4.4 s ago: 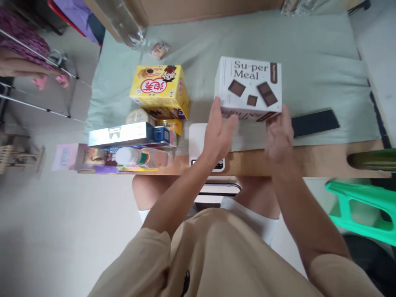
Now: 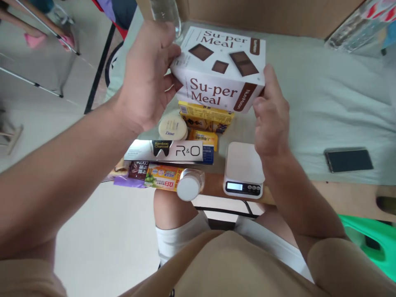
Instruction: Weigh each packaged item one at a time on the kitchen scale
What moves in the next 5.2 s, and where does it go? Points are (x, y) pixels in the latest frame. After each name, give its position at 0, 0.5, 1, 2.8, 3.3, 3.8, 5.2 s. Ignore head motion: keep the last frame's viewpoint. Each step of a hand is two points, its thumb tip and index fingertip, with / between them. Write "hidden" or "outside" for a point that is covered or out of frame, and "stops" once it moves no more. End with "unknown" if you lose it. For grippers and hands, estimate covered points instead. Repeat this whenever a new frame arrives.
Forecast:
dark green pump bottle: (387, 205) (387, 205) (387, 205) outside (259, 161) (262, 150) (263, 141)
left hand: (150, 36)/(187, 54) (158, 56)/(178, 58) (192, 292)/(198, 290) (380, 232)/(360, 181) (263, 203)/(240, 160) (263, 189)/(243, 151) unknown

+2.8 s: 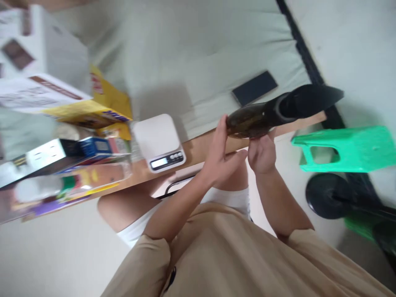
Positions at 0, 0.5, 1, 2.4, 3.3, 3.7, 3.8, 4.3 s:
dark green pump bottle: (269, 116) (148, 138) (150, 125) (146, 116) (152, 125) (166, 121) stops
left hand: (244, 152)/(226, 113) (134, 177)/(122, 146) (134, 165)/(126, 136) unknown
right hand: (263, 132)/(259, 111) (143, 158)/(140, 138) (148, 144)/(146, 126) (237, 168)/(219, 168) (219, 173)/(205, 171) (144, 158)/(151, 135) (136, 159)/(144, 133) (119, 155)/(144, 129)

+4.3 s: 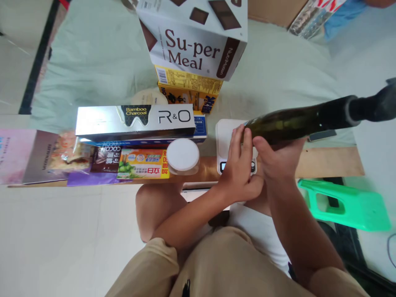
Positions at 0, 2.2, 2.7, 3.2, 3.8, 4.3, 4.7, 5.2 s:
dark green pump bottle: (300, 122) (238, 79) stops
clear plastic bottle with white cap and green label: (184, 158) (186, 161) (195, 170) (289, 160) (281, 122) (274, 116) stops
left hand: (255, 174)/(248, 129) (199, 173)/(183, 144) (217, 177)/(199, 149) (278, 212)/(273, 151) (248, 169)/(254, 130) (234, 145)/(241, 127) (228, 146)/(235, 132) (229, 150)/(235, 138)
right hand: (249, 139)/(279, 123) (187, 190)/(198, 154) (192, 187)/(204, 154) (259, 177)/(271, 148) (260, 146)/(264, 123) (269, 146)/(277, 123) (318, 181)/(294, 175) (314, 174)/(293, 169)

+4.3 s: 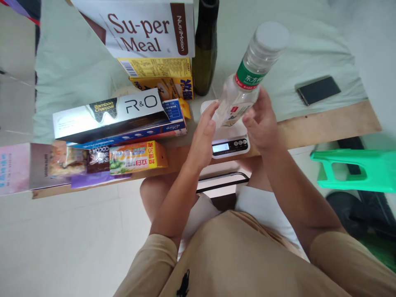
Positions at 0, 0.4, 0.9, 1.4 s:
left hand: (210, 123)/(219, 104) (204, 126)/(214, 111) (206, 129)/(216, 118) (207, 136)/(214, 114)
right hand: (247, 117)/(253, 90) (313, 145)/(287, 144) (310, 139)/(286, 138) (312, 138)/(285, 139)

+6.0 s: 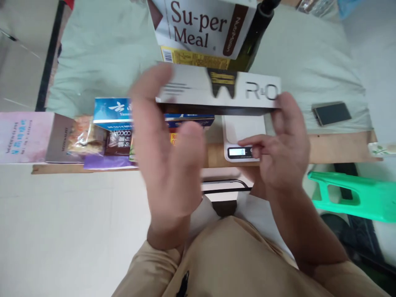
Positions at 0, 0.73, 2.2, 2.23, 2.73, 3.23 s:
silver R&O toothpaste box: (217, 88) (262, 116) (263, 117) (263, 117) (263, 117) (293, 136)
left hand: (184, 125)/(174, 69) (261, 131)/(250, 118) (256, 127)/(255, 126) (256, 128)/(253, 123) (257, 129)/(236, 105) (279, 149)/(270, 119)

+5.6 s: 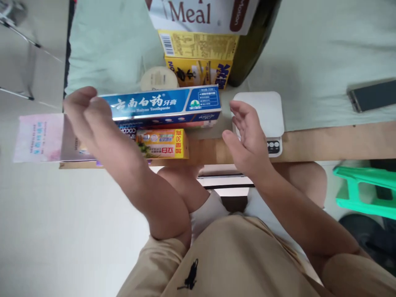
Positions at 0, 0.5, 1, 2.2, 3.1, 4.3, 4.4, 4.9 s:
blue Yunnan Baiyao toothpaste box: (152, 105) (165, 101) (285, 101) (310, 106) (310, 106) outside outside outside
left hand: (96, 104)/(97, 94) (11, 102)/(100, 99) (266, 100)/(267, 102) (252, 89)/(254, 112) (240, 125)/(249, 138) (290, 97)/(277, 112) (300, 95)/(278, 111) (311, 95)/(274, 119)
right hand: (222, 134)/(227, 104) (204, 133)/(221, 94) (329, 133)/(341, 106) (328, 157)/(329, 147) (325, 141)/(343, 124) outside outside outside

